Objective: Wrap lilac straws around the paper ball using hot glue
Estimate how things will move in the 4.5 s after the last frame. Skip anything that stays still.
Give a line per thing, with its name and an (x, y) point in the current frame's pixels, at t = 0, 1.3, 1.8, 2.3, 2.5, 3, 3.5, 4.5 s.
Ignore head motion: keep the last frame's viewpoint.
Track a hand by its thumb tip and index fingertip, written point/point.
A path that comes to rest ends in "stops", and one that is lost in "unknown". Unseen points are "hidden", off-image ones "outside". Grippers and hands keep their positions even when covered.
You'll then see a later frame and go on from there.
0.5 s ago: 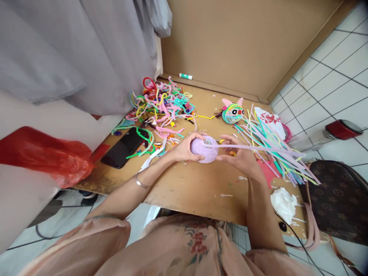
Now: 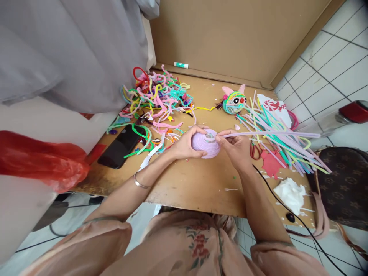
lilac pipe cleaner straw: (265, 133) (263, 124) stops

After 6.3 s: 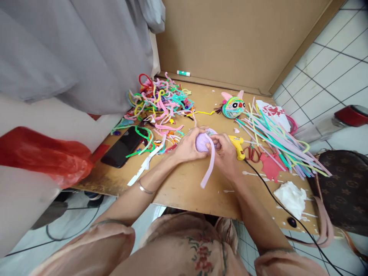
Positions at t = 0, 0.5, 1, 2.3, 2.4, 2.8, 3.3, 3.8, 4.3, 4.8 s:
lilac pipe cleaner straw: (212, 159) (218, 166) (204, 174) (206, 157) (208, 167) (202, 159) (160, 128) (166, 146) (159, 142) (160, 154)
yellow hot glue gun: (237, 145) (237, 145) (237, 145) (237, 145) (237, 145) (237, 145) (232, 140) (248, 125) (238, 131) (232, 132)
left hand: (208, 154)/(206, 135) (202, 156)/(202, 135) (203, 158)/(206, 137) (202, 152)/(208, 133) (203, 153)/(208, 133) (206, 152)/(205, 132) (204, 150)/(200, 130) (203, 154)/(201, 131) (203, 158)/(207, 136) (203, 159)/(207, 136)
right hand: (207, 143)/(208, 142) (214, 139)/(215, 133) (212, 138)/(203, 134) (205, 144)/(205, 132) (205, 144)/(200, 141) (219, 138)/(215, 129) (227, 144)/(240, 144) (239, 133)/(249, 133) (236, 139)/(245, 144) (232, 140)/(237, 142)

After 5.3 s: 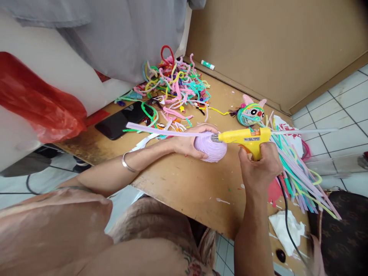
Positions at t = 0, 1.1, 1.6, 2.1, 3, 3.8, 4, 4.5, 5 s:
lilac pipe cleaner straw: (164, 133) (163, 136) (162, 133) (164, 131) (202, 128) (269, 156) stops
yellow hot glue gun: (247, 139) (247, 138) (248, 138) (251, 138) (257, 162) stops
right hand: (244, 148)/(248, 151) (246, 149)/(252, 157) (246, 150)/(252, 157) (243, 146)/(250, 152) (213, 140)/(203, 140) (224, 143)/(227, 147) (224, 146)/(227, 150) (222, 148)/(225, 152) (221, 149)/(225, 153)

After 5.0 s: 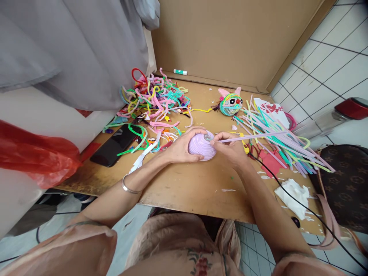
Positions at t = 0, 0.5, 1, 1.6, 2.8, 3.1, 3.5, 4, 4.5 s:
lilac pipe cleaner straw: (251, 137) (251, 137) (252, 138) (252, 138) (251, 137) (250, 137) (250, 139) (250, 139) (236, 114)
left hand: (202, 159)/(206, 135) (203, 147)/(207, 136) (202, 146)/(206, 136) (204, 149)/(206, 133) (204, 148)/(203, 140) (204, 148)/(204, 141) (203, 148)/(204, 141) (203, 147)/(204, 142) (201, 147)/(201, 141)
right hand: (209, 142)/(215, 145) (209, 143)/(214, 146) (209, 143)/(214, 146) (208, 143)/(213, 146) (210, 144)/(214, 147) (210, 144)/(213, 147) (209, 143)/(213, 147) (209, 145)/(214, 145) (204, 138)/(210, 138)

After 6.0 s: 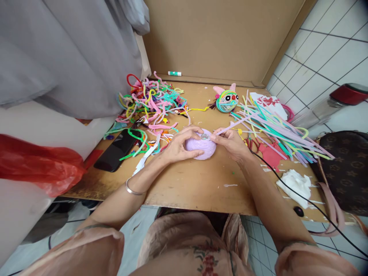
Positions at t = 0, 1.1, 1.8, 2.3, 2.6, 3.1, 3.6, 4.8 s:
lilac pipe cleaner straw: (239, 122) (247, 131) (246, 135) (245, 153) (241, 159) (237, 163) (240, 156) (224, 140)
left hand: (203, 154)/(200, 142) (203, 155)/(200, 143) (202, 155)/(200, 143) (200, 154)/(200, 141) (201, 154)/(201, 141) (199, 151)/(204, 137) (199, 149)/(203, 136) (202, 150)/(196, 129)
right hand: (210, 137)/(213, 138) (207, 139)/(203, 135) (207, 142)/(200, 137) (205, 144)/(199, 137) (204, 144)/(199, 137) (205, 143)/(201, 137) (206, 140)/(203, 135) (204, 141)/(203, 127)

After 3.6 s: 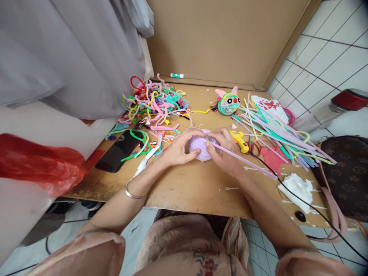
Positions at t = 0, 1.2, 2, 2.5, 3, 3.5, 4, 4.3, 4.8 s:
lilac pipe cleaner straw: (241, 159) (226, 143) (200, 129) (202, 128) (219, 122) (207, 135) (211, 137) (204, 136) (202, 131)
yellow hot glue gun: (239, 140) (239, 140) (233, 135) (235, 120) (231, 123) stops
left hand: (201, 151)/(205, 138) (204, 152)/(198, 131) (196, 145)/(195, 129) (196, 145)/(194, 130) (195, 144)/(198, 136) stops
right hand: (208, 143)/(205, 138) (206, 144)/(205, 129) (229, 138)/(241, 140) (234, 129)/(242, 122) (228, 132)/(236, 125) (227, 132)/(234, 126) stops

